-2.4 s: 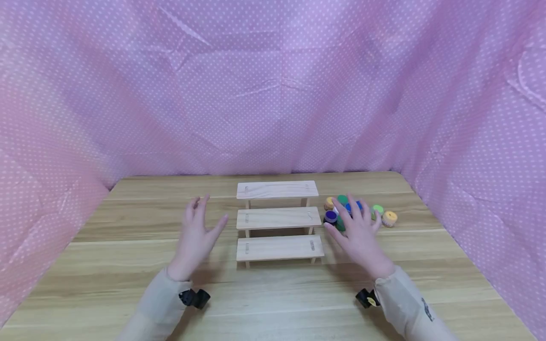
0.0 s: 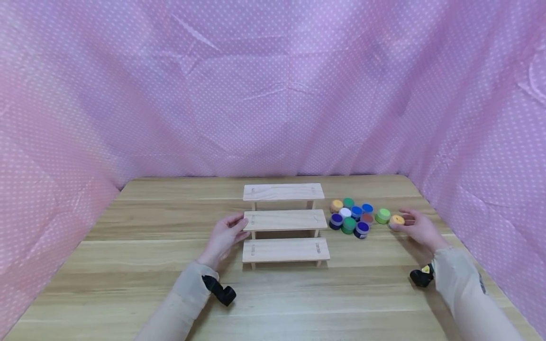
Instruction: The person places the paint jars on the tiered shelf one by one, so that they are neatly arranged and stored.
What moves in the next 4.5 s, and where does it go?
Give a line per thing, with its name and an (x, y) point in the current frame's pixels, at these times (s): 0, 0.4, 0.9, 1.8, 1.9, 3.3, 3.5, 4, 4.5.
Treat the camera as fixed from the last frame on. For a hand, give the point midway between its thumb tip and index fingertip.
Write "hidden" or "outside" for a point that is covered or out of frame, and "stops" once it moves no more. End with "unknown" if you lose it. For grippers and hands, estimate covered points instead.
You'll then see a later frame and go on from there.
peach paint jar with orange lid: (396, 222) (396, 222) (397, 221) (396, 198) (393, 196) (325, 187) (317, 186) (293, 183) (272, 180)
right hand: (397, 220) (394, 222) (396, 221) (393, 195) (390, 194) (321, 186) (312, 186) (287, 184) (266, 181)

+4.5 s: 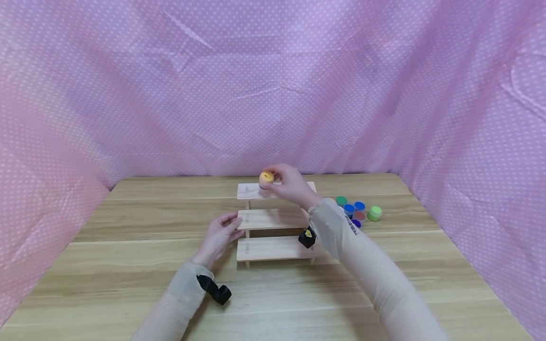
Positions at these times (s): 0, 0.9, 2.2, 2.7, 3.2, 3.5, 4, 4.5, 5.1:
peach paint jar with orange lid: (266, 179) (252, 183) stops
right hand: (260, 180) (245, 183) (246, 182) (247, 180) (259, 179) (271, 185) (290, 194) (314, 202) (346, 211)

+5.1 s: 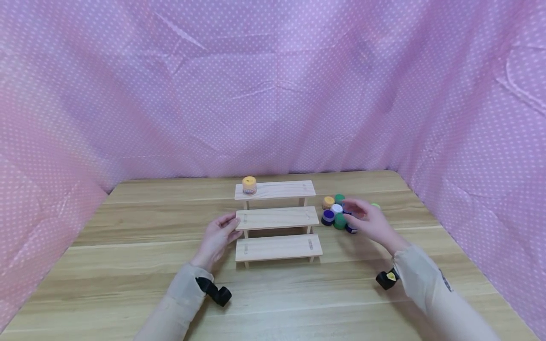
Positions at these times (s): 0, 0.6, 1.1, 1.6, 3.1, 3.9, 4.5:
light green paint jar: (375, 207) (375, 207) (375, 207) (375, 207) (373, 211) (375, 207) (366, 199)
right hand: (344, 209) (367, 212) (376, 207) (378, 205) (372, 210) (376, 204) (366, 196)

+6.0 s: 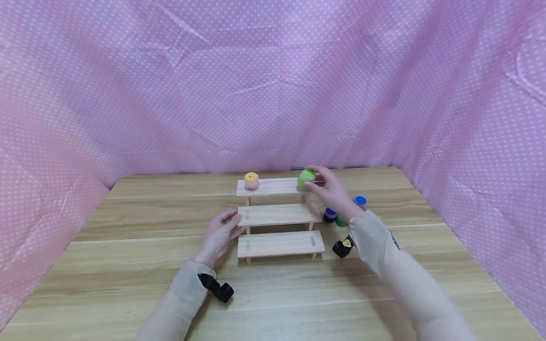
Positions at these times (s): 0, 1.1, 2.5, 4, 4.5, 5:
light green paint jar: (306, 179) (275, 177) (270, 180) stops
right hand: (304, 177) (270, 173) (264, 181) (274, 166) (292, 171) (322, 182)

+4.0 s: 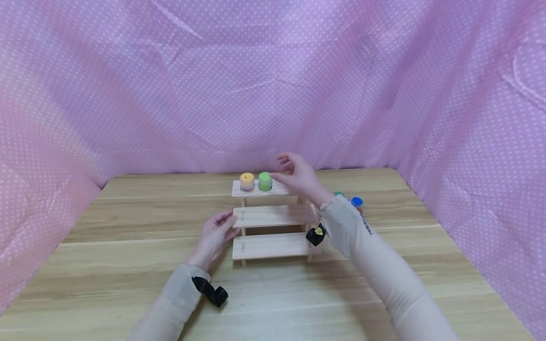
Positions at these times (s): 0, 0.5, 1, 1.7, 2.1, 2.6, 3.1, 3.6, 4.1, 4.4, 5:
right hand: (271, 167) (289, 173) (319, 184) (350, 205) (356, 213) (357, 219) (352, 221) (350, 222) (349, 226) stops

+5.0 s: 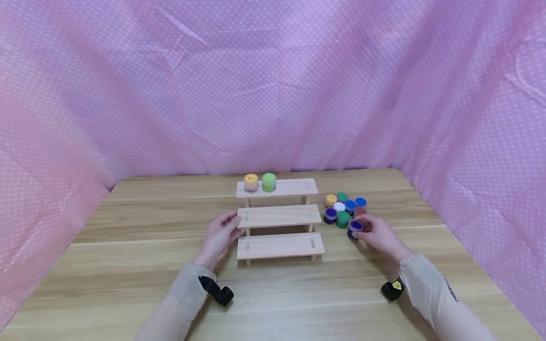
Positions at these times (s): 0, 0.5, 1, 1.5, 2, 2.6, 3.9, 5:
purple paint jar: (355, 230) (355, 224) (342, 218) (333, 213) (321, 208) (314, 197) (289, 179) (290, 181)
right hand: (353, 229) (353, 224) (340, 217) (330, 212) (318, 208) (311, 197) (283, 178) (284, 180)

